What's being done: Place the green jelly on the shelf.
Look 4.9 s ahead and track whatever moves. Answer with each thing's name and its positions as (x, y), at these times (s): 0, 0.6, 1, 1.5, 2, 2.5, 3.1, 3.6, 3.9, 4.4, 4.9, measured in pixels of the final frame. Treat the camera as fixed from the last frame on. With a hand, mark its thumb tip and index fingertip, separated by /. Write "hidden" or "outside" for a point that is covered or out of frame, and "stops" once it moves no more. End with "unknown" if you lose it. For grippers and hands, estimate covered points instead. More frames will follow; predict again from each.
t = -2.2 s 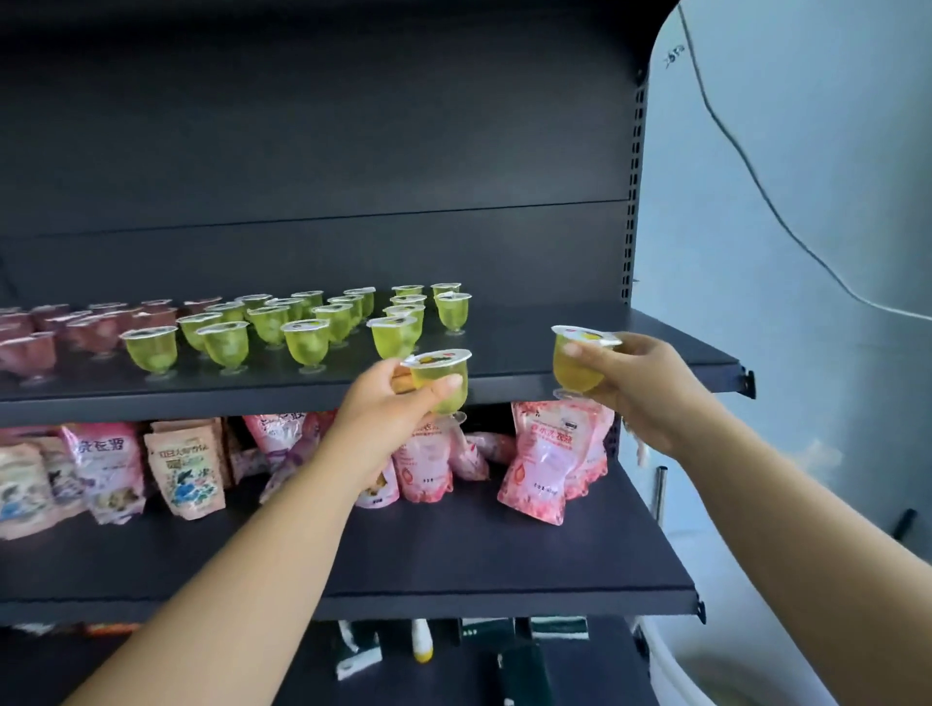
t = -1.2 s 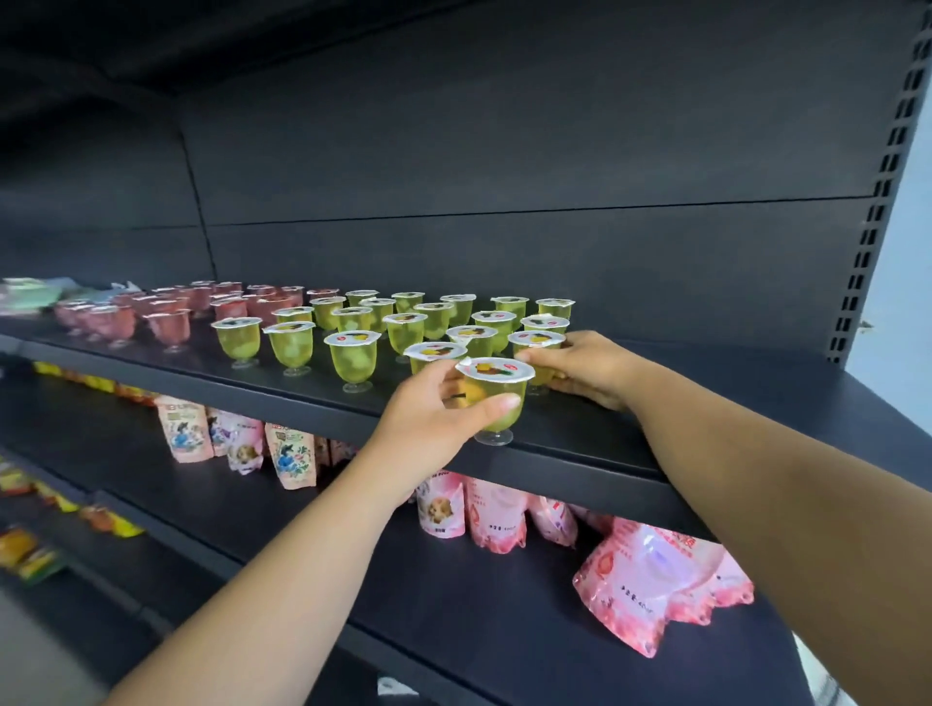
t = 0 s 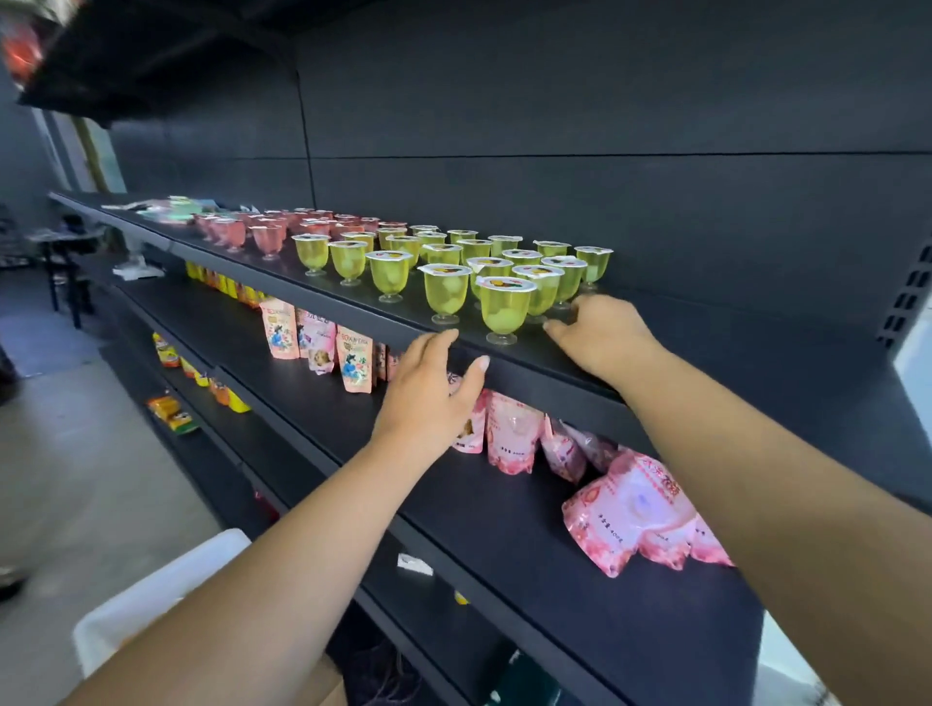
green jelly cup: hidden hidden hidden hidden hidden (185, 677) (180, 627) (213, 628) (220, 629) (229, 621) (225, 632)
green jelly cup: hidden hidden hidden hidden hidden hidden hidden (140, 664) (146, 663) (156, 665) (156, 648)
left hand: (478, 352)/(452, 319) outside outside (61, 643)/(63, 641) (123, 658)/(81, 662) (127, 647)/(89, 647) (171, 623)/(184, 630) (149, 625)/(143, 642) (157, 634)/(148, 655) (168, 639)/(159, 674) (157, 644)/(158, 663)
right hand: (547, 316)/(563, 321) (106, 660)/(163, 624) (74, 675)/(117, 665) (155, 622)/(173, 639) (180, 668)/(204, 670) (201, 663)/(198, 680) (184, 617)/(182, 619) (219, 611)/(222, 621) (224, 612)/(227, 623) (235, 606)/(235, 613) (232, 618)/(231, 623)

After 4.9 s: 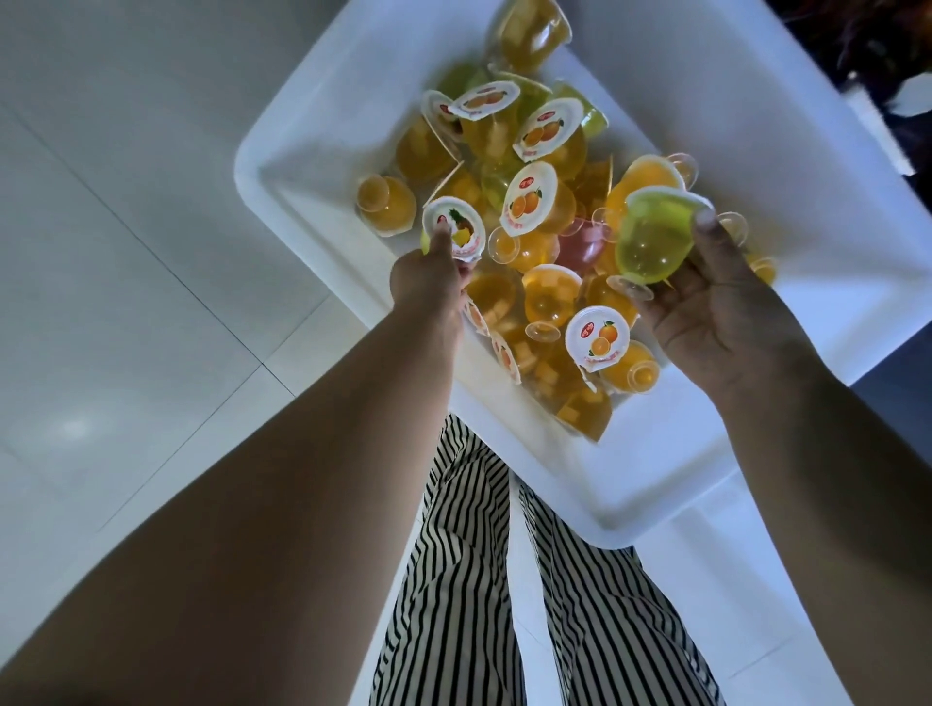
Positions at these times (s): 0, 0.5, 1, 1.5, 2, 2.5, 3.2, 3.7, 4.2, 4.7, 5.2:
green jelly cup: (655, 236) (731, 225) (739, 303) hidden hidden hidden hidden hidden hidden hidden hidden
green jelly cup: (453, 233) (506, 202) (639, 294) hidden hidden hidden hidden hidden hidden hidden hidden
left hand: (447, 221)/(463, 256) (489, 221)/(486, 192) (662, 309)/(654, 279) unknown
right hand: (692, 207)/(652, 203) (790, 166)/(716, 157) (809, 261)/(714, 244) unknown

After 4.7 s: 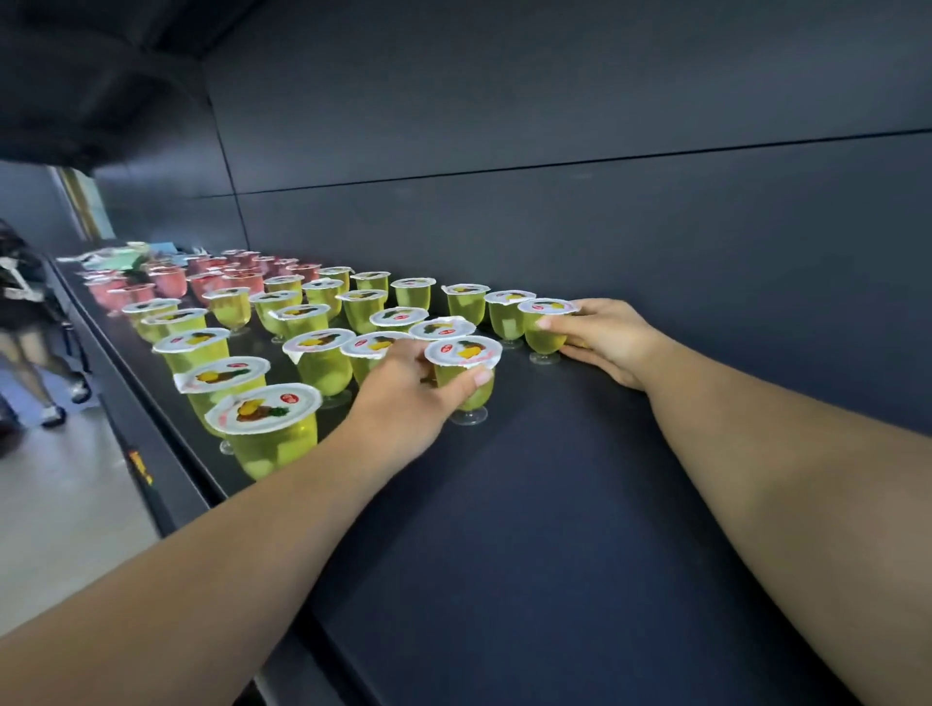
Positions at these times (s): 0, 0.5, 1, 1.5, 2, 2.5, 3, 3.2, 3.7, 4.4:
green jelly cup: (546, 328) (504, 324) (548, 321) stops
green jelly cup: (465, 374) (468, 379) (500, 358) (507, 350) stops
green jelly cup: hidden hidden hidden hidden hidden hidden hidden (99, 701) outside (155, 704)
green jelly cup: hidden hidden hidden hidden hidden hidden hidden (59, 686) (113, 700) hidden
left hand: (492, 362)/(459, 348) (494, 367)/(450, 350) (522, 347)/(476, 363) (484, 456)/(459, 414) outside outside outside outside (128, 695)/(127, 689) (161, 705)/(139, 705)
right hand: (533, 325)/(536, 313) (493, 326)/(496, 319) (532, 319)/(543, 320) (555, 371)/(563, 359) outside outside (110, 646)/(110, 666) (139, 678)/(140, 683) (146, 702)/outside (169, 699)/outside

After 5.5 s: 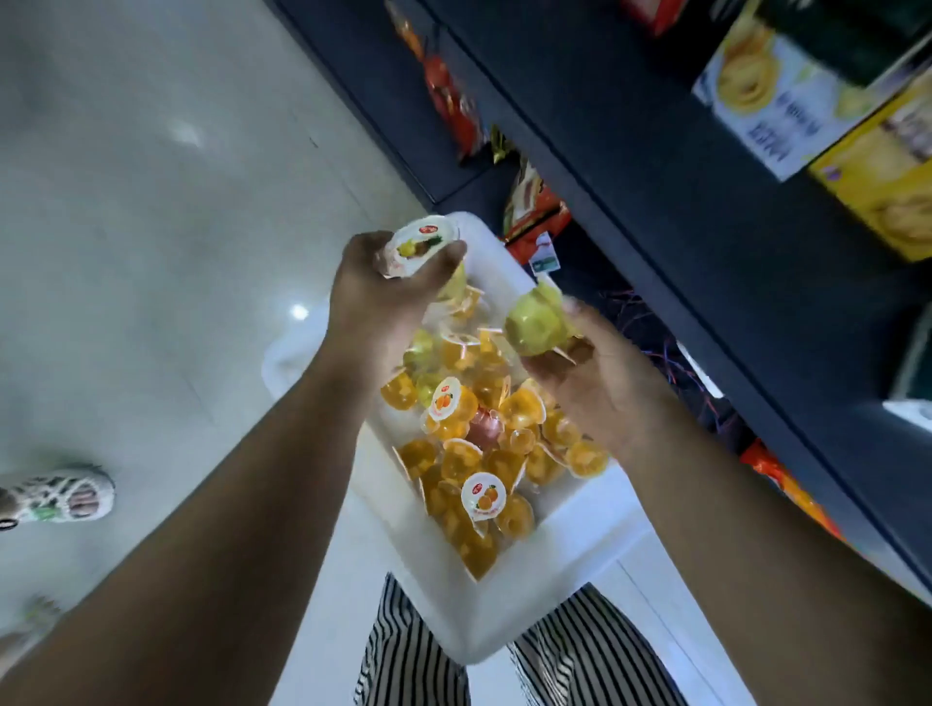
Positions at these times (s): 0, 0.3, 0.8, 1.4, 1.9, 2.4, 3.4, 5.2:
green jelly cup: (428, 259) (321, 261) hidden hidden hidden hidden hidden hidden

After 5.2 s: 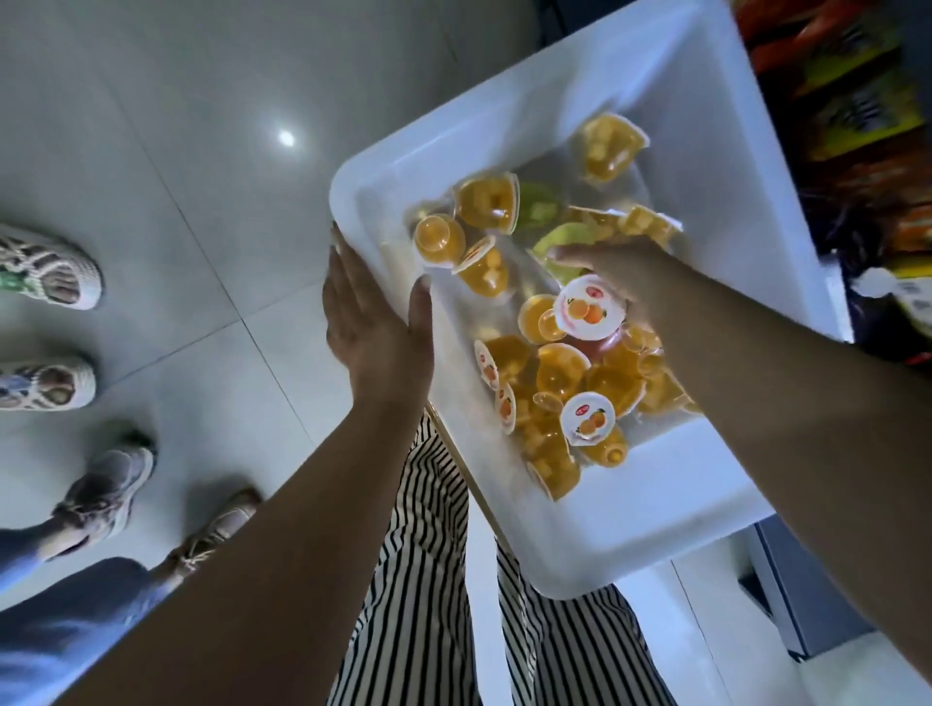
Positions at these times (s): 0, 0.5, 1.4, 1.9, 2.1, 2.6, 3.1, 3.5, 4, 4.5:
green jelly cup: (565, 250) (577, 222) (426, 225) hidden hidden hidden hidden hidden hidden hidden
green jelly cup: (534, 208) (547, 202) (572, 191) hidden hidden hidden hidden hidden hidden hidden
left hand: (437, 273)/(338, 243) (614, 263)/(565, 180) (473, 235)/(419, 191) unknown
right hand: (532, 248)/(562, 261) (593, 200)/(544, 269) (558, 207)/(587, 144) unknown

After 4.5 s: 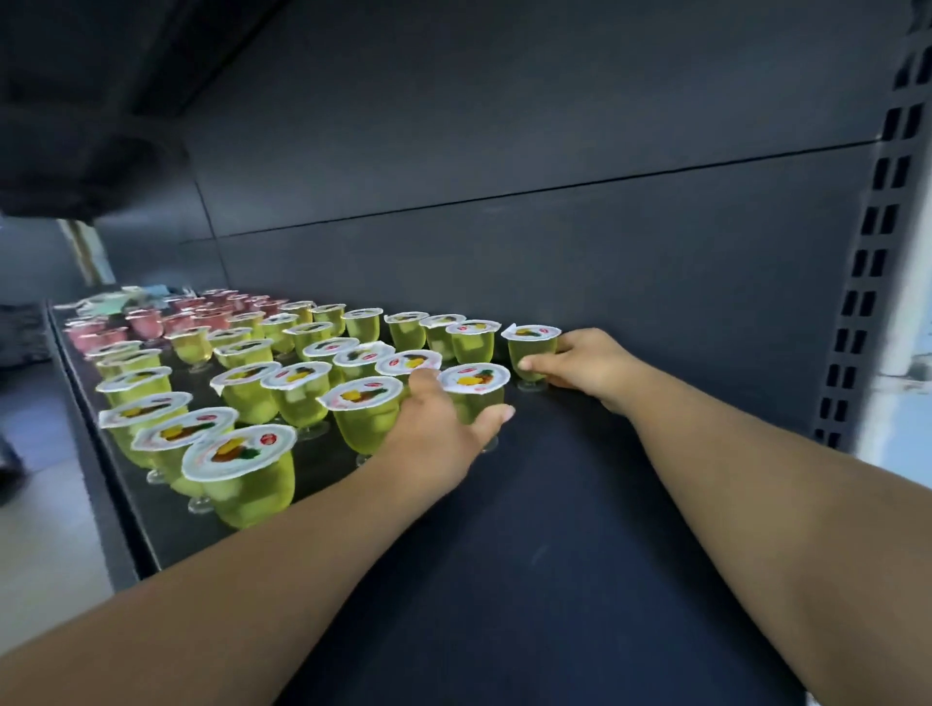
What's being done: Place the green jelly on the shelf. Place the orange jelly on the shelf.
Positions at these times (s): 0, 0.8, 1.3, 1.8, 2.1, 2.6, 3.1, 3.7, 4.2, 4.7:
green jelly cup: (532, 351) (516, 362) (516, 362) hidden hidden hidden hidden hidden hidden hidden
left hand: (504, 391)/(433, 363) (469, 455)/(434, 441) outside outside outside outside outside outside outside outside
right hand: (510, 367)/(518, 365) (539, 421)/(567, 416) outside outside outside outside outside outside outside outside

